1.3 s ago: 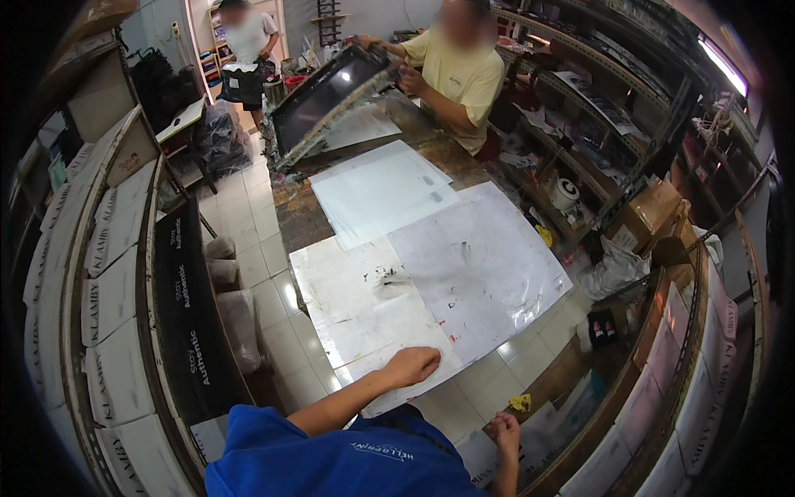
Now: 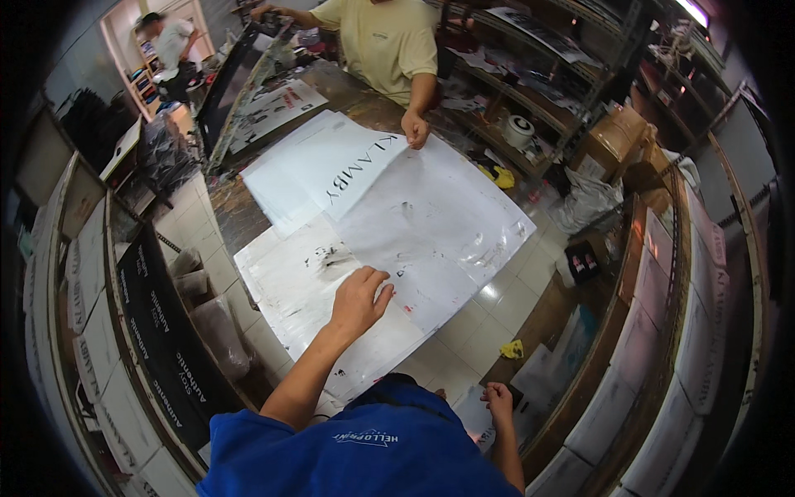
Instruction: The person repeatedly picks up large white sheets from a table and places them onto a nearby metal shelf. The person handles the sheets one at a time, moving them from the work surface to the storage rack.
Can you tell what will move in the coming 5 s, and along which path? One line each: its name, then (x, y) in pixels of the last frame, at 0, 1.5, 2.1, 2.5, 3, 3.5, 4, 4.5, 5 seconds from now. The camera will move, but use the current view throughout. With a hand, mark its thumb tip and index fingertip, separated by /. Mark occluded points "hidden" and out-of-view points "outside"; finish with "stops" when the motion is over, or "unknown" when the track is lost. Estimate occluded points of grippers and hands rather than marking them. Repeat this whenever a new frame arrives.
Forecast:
white KLAMBY printed sheet: (325, 170) (455, 297) outside outside outside outside stops
left hand: (390, 287)/(387, 279) (479, 365)/(483, 362) (490, 359)/(491, 351) (450, 345)/(450, 334) (429, 335)/(424, 328) (422, 323)/(418, 313) (389, 287)/(377, 269) stops
right hand: (490, 389)/(487, 385) (497, 361)/(491, 353) outside outside unknown

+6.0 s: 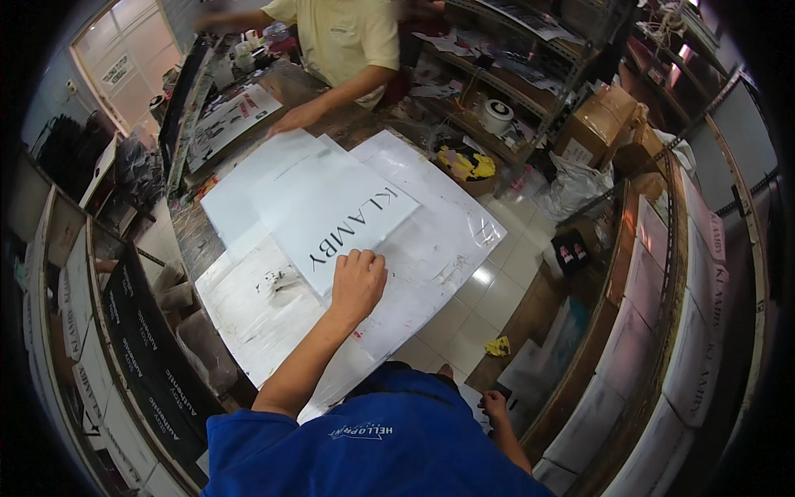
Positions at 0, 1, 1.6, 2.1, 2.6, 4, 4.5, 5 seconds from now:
white KLAMBY printed sheet: (333, 211) (469, 298) (639, 440) (631, 459) (619, 461) hidden hidden hidden
left hand: (380, 273)/(379, 262) (500, 343)/(505, 339) (424, 287)/(421, 281) (411, 282)/(406, 279) (410, 284)/(406, 279) (367, 287)/(363, 286) (365, 286)/(362, 286) (347, 255)/(342, 251)
right hand: (484, 395)/(483, 396) (532, 346)/(529, 336) (662, 477)/(663, 474) outside outside (515, 358)/(515, 360) (488, 324)/(484, 323) (511, 350)/(510, 354)

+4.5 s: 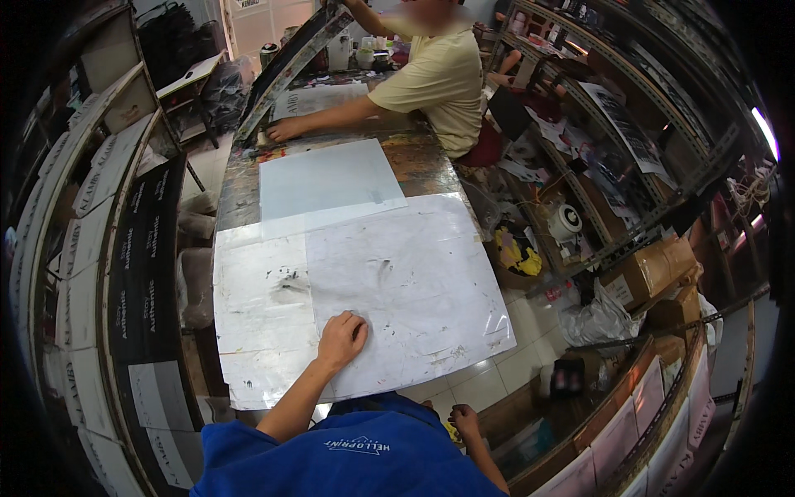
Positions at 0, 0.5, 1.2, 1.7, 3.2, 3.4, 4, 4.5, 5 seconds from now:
white KLAMBY printed sheet: (320, 102) (320, 102) (384, 216) (399, 248) outside outside (643, 493) stops
left hand: (364, 327)/(362, 325) (362, 293)/(360, 287) (405, 280)/(409, 272) (423, 283)/(420, 279) (440, 311)/(430, 305) (439, 309)/(430, 302) (436, 318)/(434, 318) (449, 321)/(446, 317) (369, 303)/(359, 290)
right hand: (456, 411)/(453, 408) (463, 444)/(460, 447) (454, 446)/(452, 446) (460, 402)/(459, 396) unknown

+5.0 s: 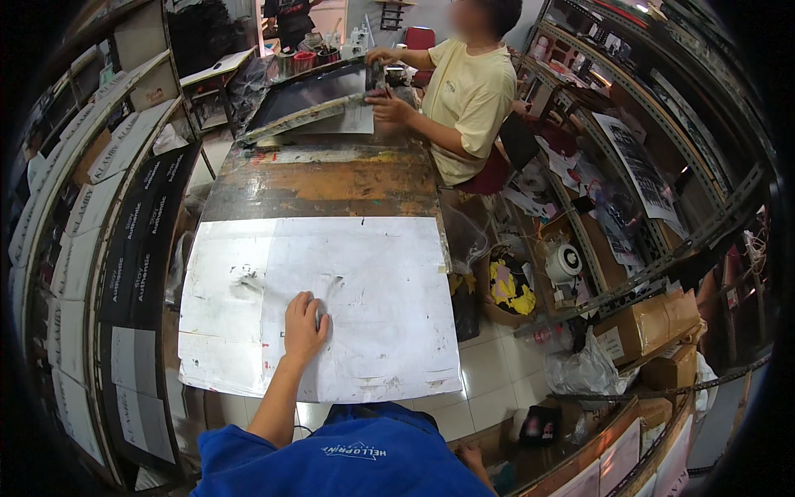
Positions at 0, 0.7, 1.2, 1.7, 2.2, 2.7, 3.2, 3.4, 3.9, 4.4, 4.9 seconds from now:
white KLAMBY printed sheet: (348, 119) (348, 119) (348, 119) (348, 119) (389, 244) (453, 285) (663, 433) (640, 472) outside outside hidden
left hand: (325, 316)/(318, 301) (327, 314)/(319, 300) (321, 293)/(318, 284) (352, 277)/(354, 258) (381, 310)/(380, 309) (448, 310)/(443, 307) (560, 327)/(556, 324) (524, 358)/(517, 356) (442, 400)/(435, 398) (404, 399)/(399, 399) (355, 415)/(347, 413)
right hand: (461, 443)/(460, 448) (467, 420)/(465, 418) (467, 435)/(467, 436) (468, 434)/(466, 435) (470, 434)/(468, 433) (450, 374)/(451, 357) (623, 436)/(625, 428) outside unknown

